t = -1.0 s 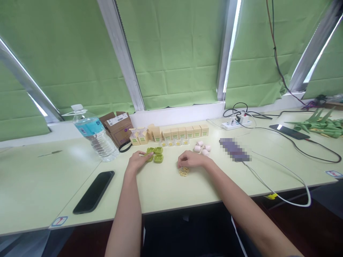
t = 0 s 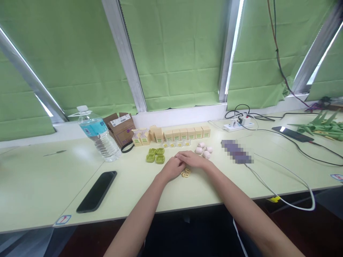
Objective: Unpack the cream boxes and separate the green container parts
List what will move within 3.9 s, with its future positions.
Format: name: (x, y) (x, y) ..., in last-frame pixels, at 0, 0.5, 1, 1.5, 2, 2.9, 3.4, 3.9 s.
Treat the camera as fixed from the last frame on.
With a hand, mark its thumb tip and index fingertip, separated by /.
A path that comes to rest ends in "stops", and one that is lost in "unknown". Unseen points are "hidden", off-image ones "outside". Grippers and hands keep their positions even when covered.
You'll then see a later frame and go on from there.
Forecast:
small cream cardboard box: (169, 136) (169, 136) (169, 136) (169, 133) (170, 126) (179, 149) (182, 150) (182, 148)
left hand: (184, 163)/(187, 163) (172, 143)/(174, 146) (170, 135)/(171, 127) (171, 135)/(171, 129) (171, 125)/(168, 115) (176, 144)/(175, 140) (178, 146)/(181, 142) (178, 146)/(177, 144)
right hand: (177, 155)/(176, 162) (176, 154)/(176, 162) (176, 157)/(177, 163) (176, 156)/(177, 162) (177, 158)/(177, 161) (184, 145)/(179, 146) (182, 144)/(179, 148) (183, 144)/(186, 136)

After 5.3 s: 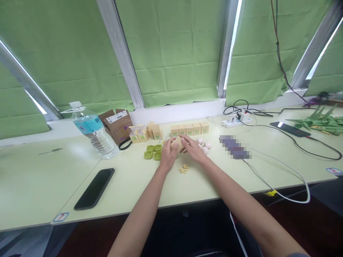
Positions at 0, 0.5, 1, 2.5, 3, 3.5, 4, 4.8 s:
left hand: (177, 144)/(177, 139) (169, 143)/(174, 145) (172, 144)/(175, 148) (166, 140)/(173, 142) (182, 147)/(180, 139) stops
right hand: (181, 140)/(178, 136) (177, 148)/(173, 144) (182, 153)/(174, 145) (183, 142)/(181, 134) (186, 137)/(187, 131) (186, 136)/(186, 131) (181, 142)/(180, 134) (184, 138)/(182, 133)

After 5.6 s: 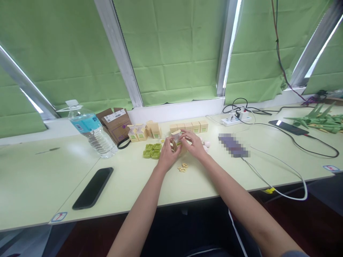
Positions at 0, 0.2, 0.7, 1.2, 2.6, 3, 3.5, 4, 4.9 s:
small cream cardboard box: (179, 145) (178, 145) (178, 144) (179, 143) (172, 140) (171, 142) (175, 144) (175, 143) (161, 126)
left hand: (181, 146)/(175, 139) (181, 146)/(176, 137) (181, 147)/(180, 136) (181, 148)/(182, 137) (176, 143)/(169, 134) (177, 145)/(169, 136) (180, 147)/(171, 132) (179, 147)/(172, 135) (159, 126)/(159, 122)
right hand: (183, 140)/(180, 140) (183, 142)/(178, 142) (183, 144)/(181, 145) (183, 143)/(180, 143) (188, 133)/(187, 135) stops

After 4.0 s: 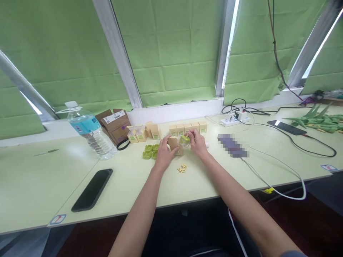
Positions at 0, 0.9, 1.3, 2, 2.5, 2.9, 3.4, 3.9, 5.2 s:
small cream cardboard box: (175, 144) (161, 127) (164, 130) stops
green plastic container base: (185, 138) (183, 140) (183, 140) (181, 144) (181, 143) (181, 144) (178, 144) (177, 146) (181, 142)
clear plastic container lid: (185, 144) (183, 145) (183, 145) (181, 149) (180, 147) (178, 146) (175, 146) (174, 146) (157, 143)
left hand: (178, 148)/(171, 136) (159, 127)/(158, 123) (161, 128)/(162, 124) (176, 135)/(176, 133) (184, 148)/(179, 137) (184, 149)/(180, 140) (182, 149)/(177, 142) (182, 150)/(179, 142) (162, 139)/(160, 141)
right hand: (189, 133)/(188, 135) (187, 133)/(185, 135) (187, 133)/(185, 135) (183, 137)/(183, 140) (185, 136)/(184, 139) (184, 137)/(183, 139) (182, 140)/(183, 142) (182, 143)/(185, 148) (185, 138)/(188, 144)

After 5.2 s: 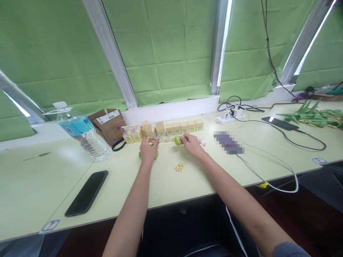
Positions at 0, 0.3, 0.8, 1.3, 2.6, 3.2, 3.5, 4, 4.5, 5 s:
green plastic container base: (178, 141) (177, 141) (176, 142) (176, 142) (172, 146) (171, 145) (170, 143) (171, 143) (170, 145) (171, 146)
left hand: (158, 139)/(156, 140) (163, 141)/(160, 143) (155, 136)/(151, 139) (155, 138)/(152, 143) (176, 149)/(174, 143) (173, 145)/(171, 141) (172, 143)/(171, 139) (172, 144)/(172, 138) (171, 144)/(173, 142) (172, 145)/(174, 143)
right hand: (182, 137)/(184, 143) (181, 138)/(183, 143) (180, 138)/(182, 144) (180, 138)/(182, 144) (176, 141)/(179, 145) (171, 151)/(172, 142) (172, 146)/(171, 140) (174, 143)/(173, 140) (171, 148)/(171, 143) (171, 150)/(173, 145)

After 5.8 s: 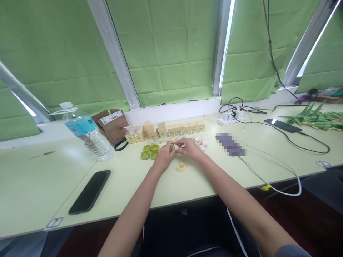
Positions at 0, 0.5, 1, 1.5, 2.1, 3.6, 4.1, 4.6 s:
pale pink egg-shaped piece: (176, 147) (175, 146) (175, 145) (177, 144) (177, 142) (189, 141) (190, 141) hidden
right hand: (175, 150)/(174, 146) (175, 149)/(174, 146) (173, 150)/(174, 145) (175, 147)/(175, 144) (178, 145)/(176, 142) (191, 142)/(187, 139) (191, 140)/(188, 139) (190, 139)/(187, 135)

